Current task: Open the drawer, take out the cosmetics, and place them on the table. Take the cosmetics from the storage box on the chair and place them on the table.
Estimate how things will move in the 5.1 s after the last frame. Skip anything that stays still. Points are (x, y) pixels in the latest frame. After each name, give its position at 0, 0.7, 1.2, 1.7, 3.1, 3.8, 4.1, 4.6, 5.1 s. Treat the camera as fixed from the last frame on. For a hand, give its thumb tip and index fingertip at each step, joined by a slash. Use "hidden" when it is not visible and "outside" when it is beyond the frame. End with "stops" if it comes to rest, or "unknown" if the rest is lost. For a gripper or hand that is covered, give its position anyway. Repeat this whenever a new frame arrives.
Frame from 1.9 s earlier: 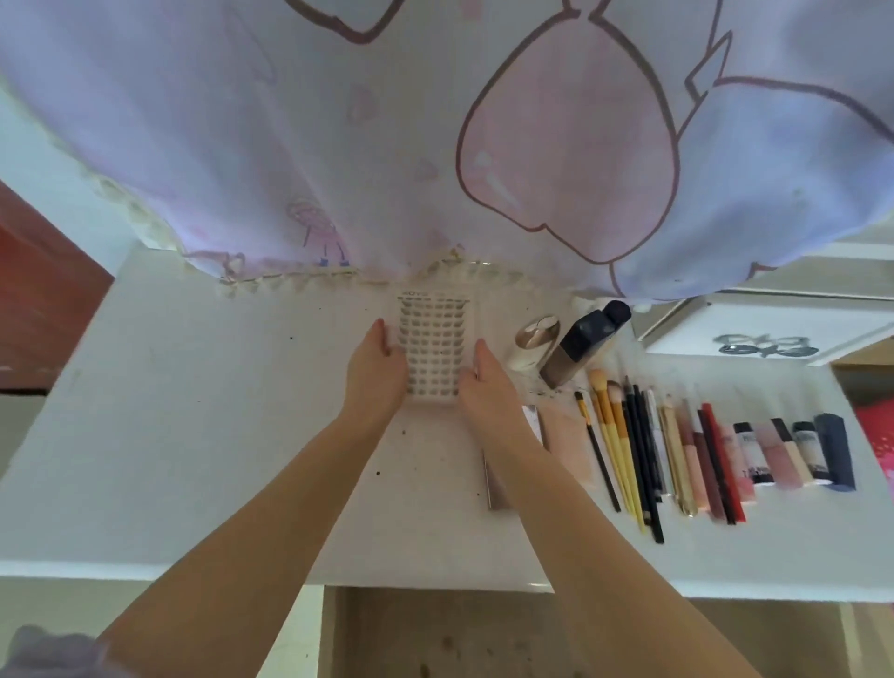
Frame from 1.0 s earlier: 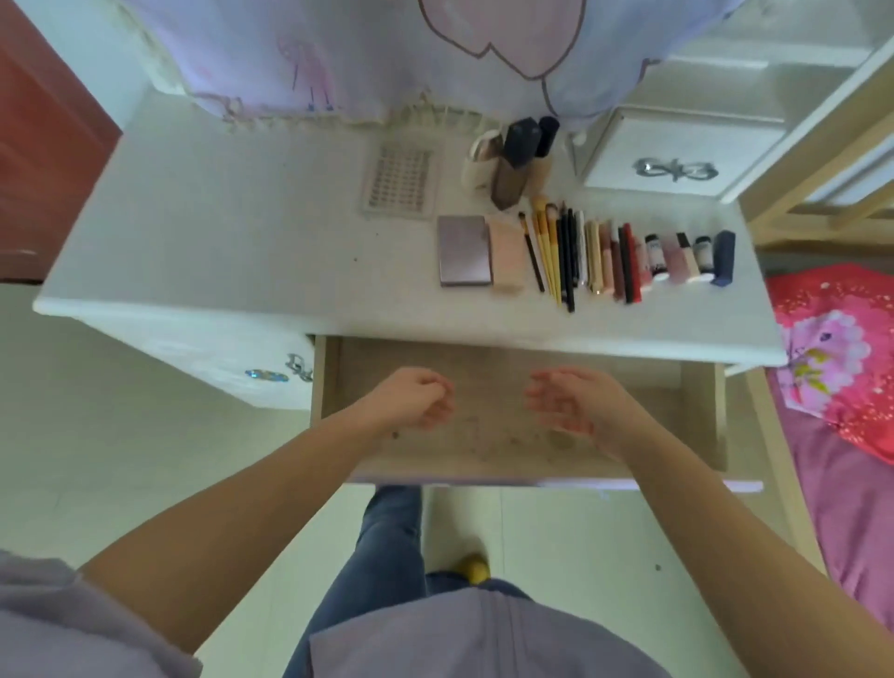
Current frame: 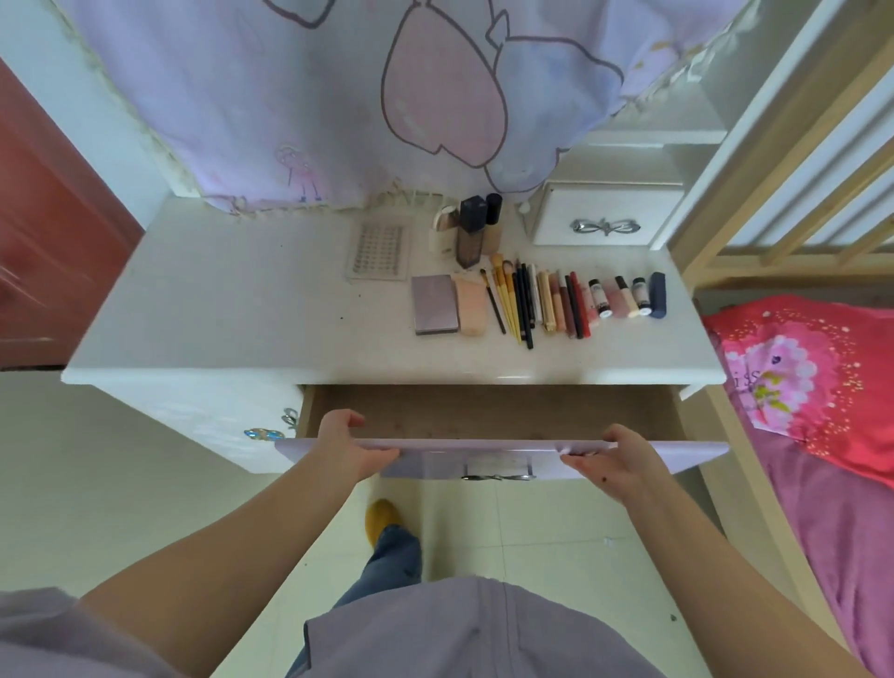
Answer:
wooden vanity drawer with lilac front: (497, 436) (494, 405) (570, 407) stops
left hand: (373, 419)/(353, 424) (409, 363)/(417, 363) (622, 340)/(623, 300) (683, 532)/(734, 485) unknown
right hand: (591, 437)/(580, 444) (595, 376)/(589, 394) (696, 370)/(730, 326) (727, 660)/(822, 676) unknown

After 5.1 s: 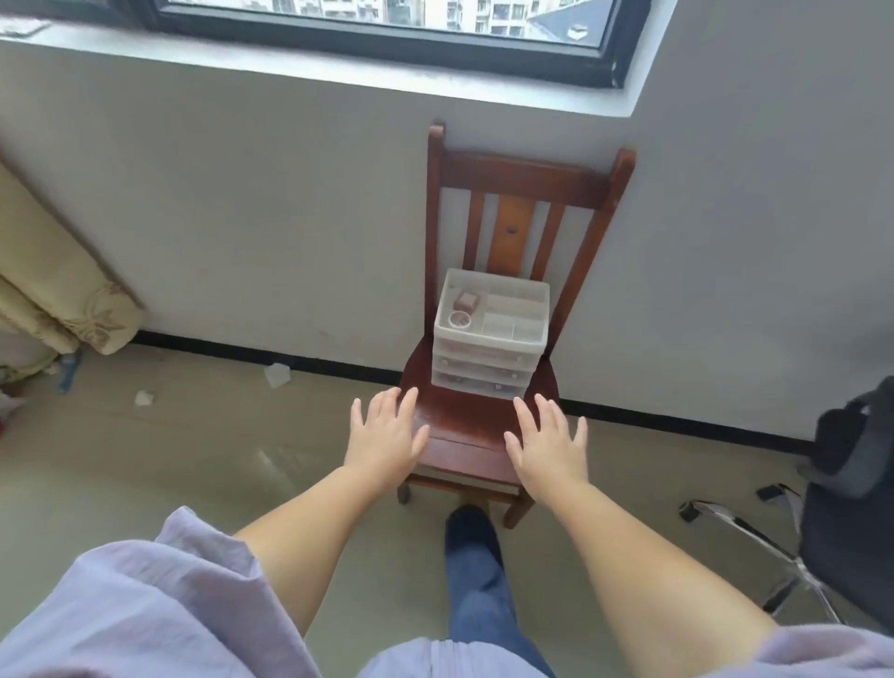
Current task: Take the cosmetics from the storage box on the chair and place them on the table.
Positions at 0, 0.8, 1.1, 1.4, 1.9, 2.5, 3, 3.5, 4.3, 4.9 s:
small round white makeup pot: (460, 320) (467, 325) (462, 318) (417, 321) (266, 535) outside hidden hidden hidden hidden
pink square blush compact: (467, 302) (465, 303) (467, 298) (442, 298) (298, 434) outside hidden hidden hidden hidden
translucent pale square case: (467, 298) (465, 274) (468, 269) (442, 270) (291, 424) outside hidden hidden hidden hidden
left hand: (422, 420)/(409, 382) (469, 327)/(456, 317) (466, 322)/(456, 312) (423, 326)/(407, 312) (276, 539)/(242, 530) outside unknown
right hand: (510, 428)/(520, 393) (461, 303)/(466, 300) (462, 298)/(471, 295) (441, 300)/(443, 289) (311, 441)/(306, 419) outside unknown

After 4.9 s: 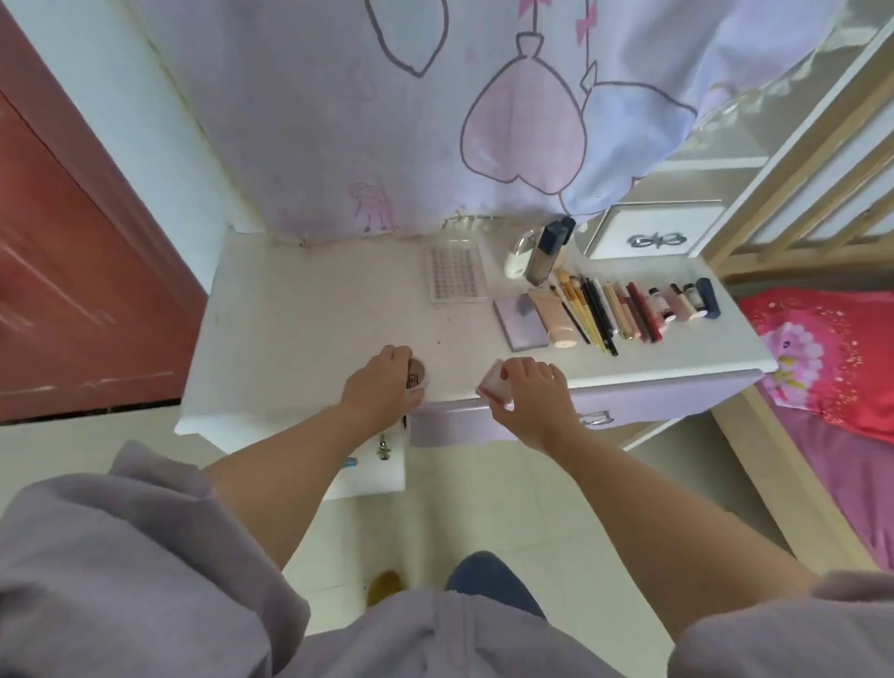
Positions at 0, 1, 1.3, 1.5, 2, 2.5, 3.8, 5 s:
small round white makeup pot: (413, 373) (438, 324) (438, 324) (438, 324) (438, 324) hidden hidden hidden
pink square blush compact: (494, 387) (478, 320) (479, 320) (479, 320) (479, 320) hidden hidden hidden
translucent pale square case: (497, 382) (473, 318) (459, 357) (457, 357) hidden hidden hidden hidden
left hand: (421, 384)/(406, 356) (416, 356)/(399, 328) (416, 357)/(401, 325) (416, 357)/(402, 326) (528, 365)/(538, 331) outside unknown
right hand: (489, 395)/(508, 374) (474, 335)/(483, 322) (456, 370)/(466, 357) (453, 369)/(464, 355) (566, 421)/(588, 406) outside unknown

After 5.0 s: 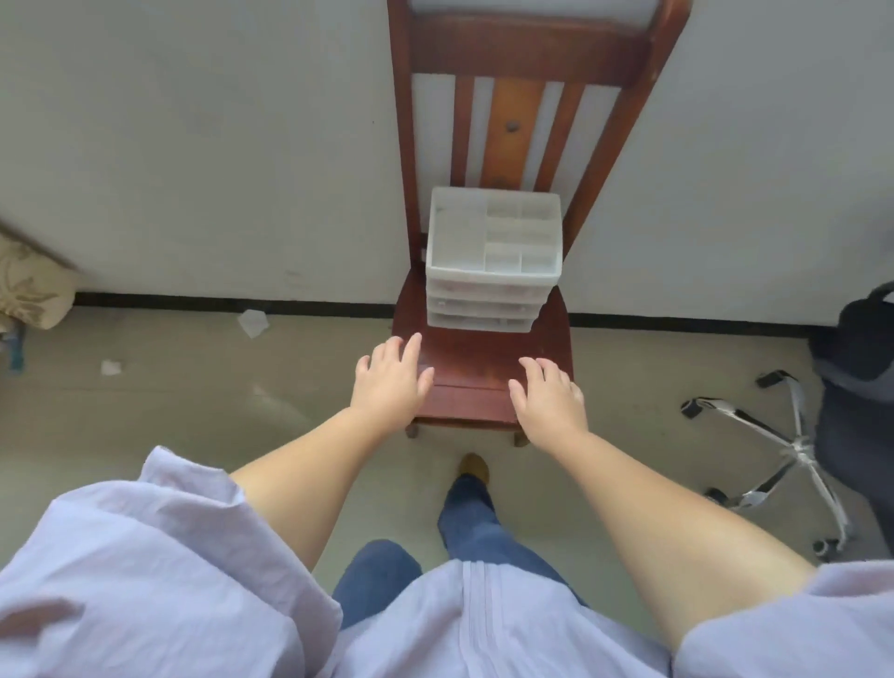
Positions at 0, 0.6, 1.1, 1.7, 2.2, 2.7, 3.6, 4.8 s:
upper clear plastic organizer drawer: (489, 292) (492, 293) (494, 331) (487, 325) (489, 319) (488, 290) hidden hidden
rounded pink compact: hidden hidden (458, 299) (467, 306) (465, 349) (466, 304) (200, 651) hidden
small clear square case with pink makeup: hidden hidden (505, 325) (498, 321) (508, 377) (509, 312) (206, 536) hidden
left hand: (427, 364)/(412, 328) (429, 308)/(450, 265) (429, 308)/(450, 263) (464, 319)/(477, 287) (472, 354)/(465, 362) (479, 310)/(460, 297) (247, 615)/(147, 640) unknown
right hand: (515, 377)/(523, 356) (492, 303)/(487, 289) (484, 368)/(482, 357) (504, 331)/(502, 309) (503, 382)/(506, 358) (504, 318)/(514, 292) (238, 522)/(195, 512) unknown

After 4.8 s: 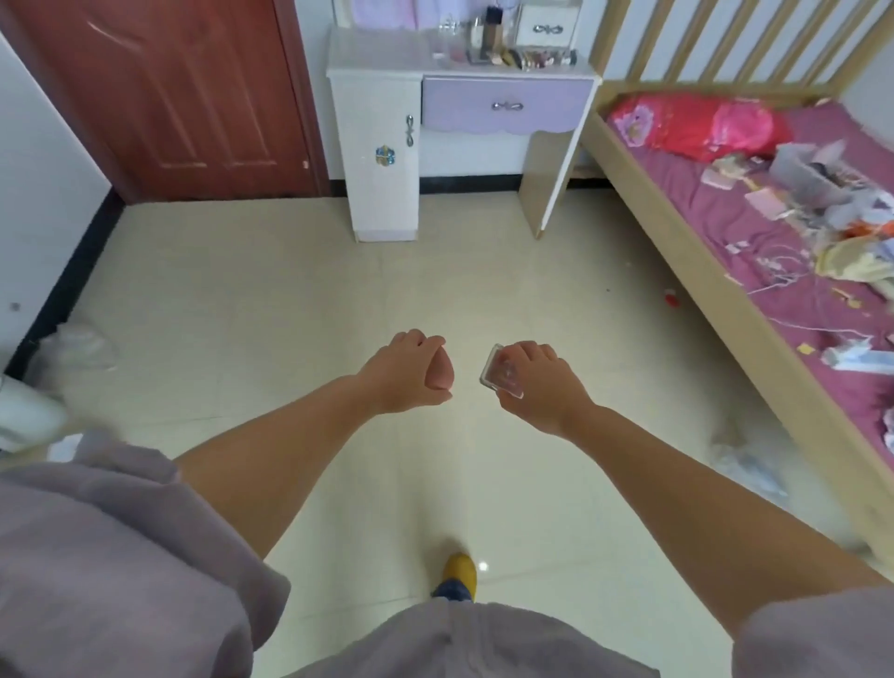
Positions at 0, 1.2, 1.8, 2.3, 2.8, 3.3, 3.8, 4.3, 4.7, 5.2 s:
rounded pink compact: (439, 369) (389, 57) (392, 24) (400, 33) (398, 32) (391, 13) hidden hidden hidden hidden
small clear square case with pink makeup: (500, 370) (420, 61) (417, 26) (417, 31) (417, 30) (414, 9) hidden hidden hidden hidden
left hand: (449, 390)/(441, 335) (396, 71)/(389, 54) (398, 37)/(394, 23) (405, 42)/(400, 33) (404, 44)/(401, 28) (428, 24)/(433, 12) (485, 80)/(507, 72) (474, 192)/(507, 195) (448, 323)/(479, 345) (506, 575)/(544, 647)
right hand: (504, 387)/(504, 356) (422, 72)/(422, 62) (418, 38)/(420, 31) (418, 42)/(417, 37) (418, 39)/(420, 36) (445, 30)/(458, 24) (481, 103)/(503, 106) (430, 220)/(449, 233) (382, 349)/(386, 381) (387, 594)/(375, 666)

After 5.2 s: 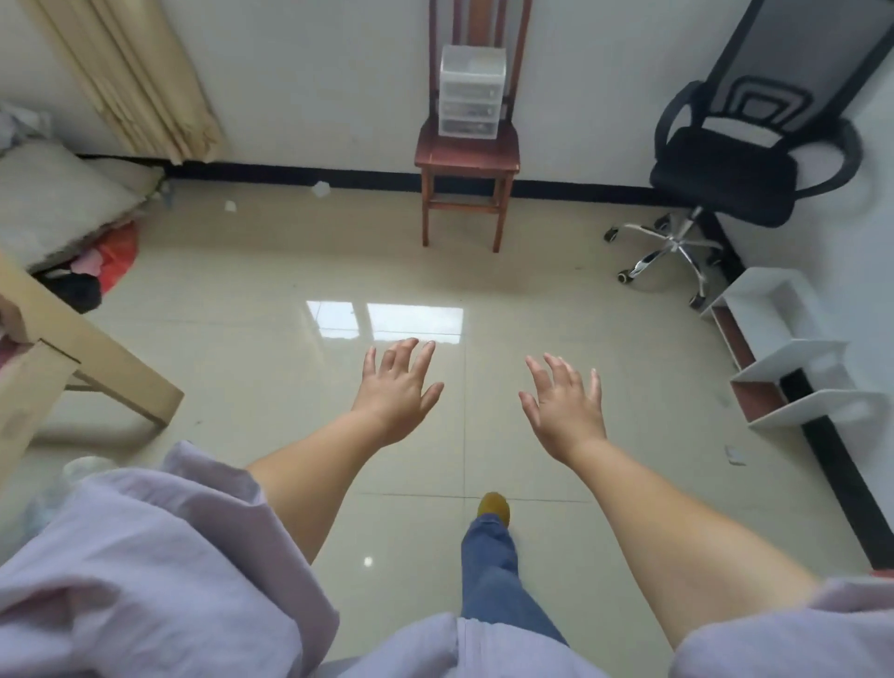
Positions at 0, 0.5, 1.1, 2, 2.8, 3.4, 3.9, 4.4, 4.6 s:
small pale eyeshadow palette: hidden hidden hidden hidden (460, 88) (463, 122) (458, 110) (459, 129) (460, 119)
small brown eyeshadow palette: hidden hidden hidden hidden (476, 88) (474, 112) (477, 89) (479, 107) (481, 99)
left hand: (435, 379)/(425, 337) (489, 194)/(479, 167) (443, 91)/(436, 76) (447, 93)/(457, 72) (446, 95)/(457, 66) (455, 131)/(463, 114) (459, 110)/(457, 114) (460, 129)/(454, 133) (461, 123)/(455, 118)
right hand: (525, 390)/(531, 356) (540, 201)/(541, 183) (493, 100)/(496, 94) (471, 111)/(472, 116) (469, 133)/(469, 137) (478, 134)/(475, 124) (473, 111)/(475, 111) (476, 126)/(481, 133) (478, 118)/(483, 117)

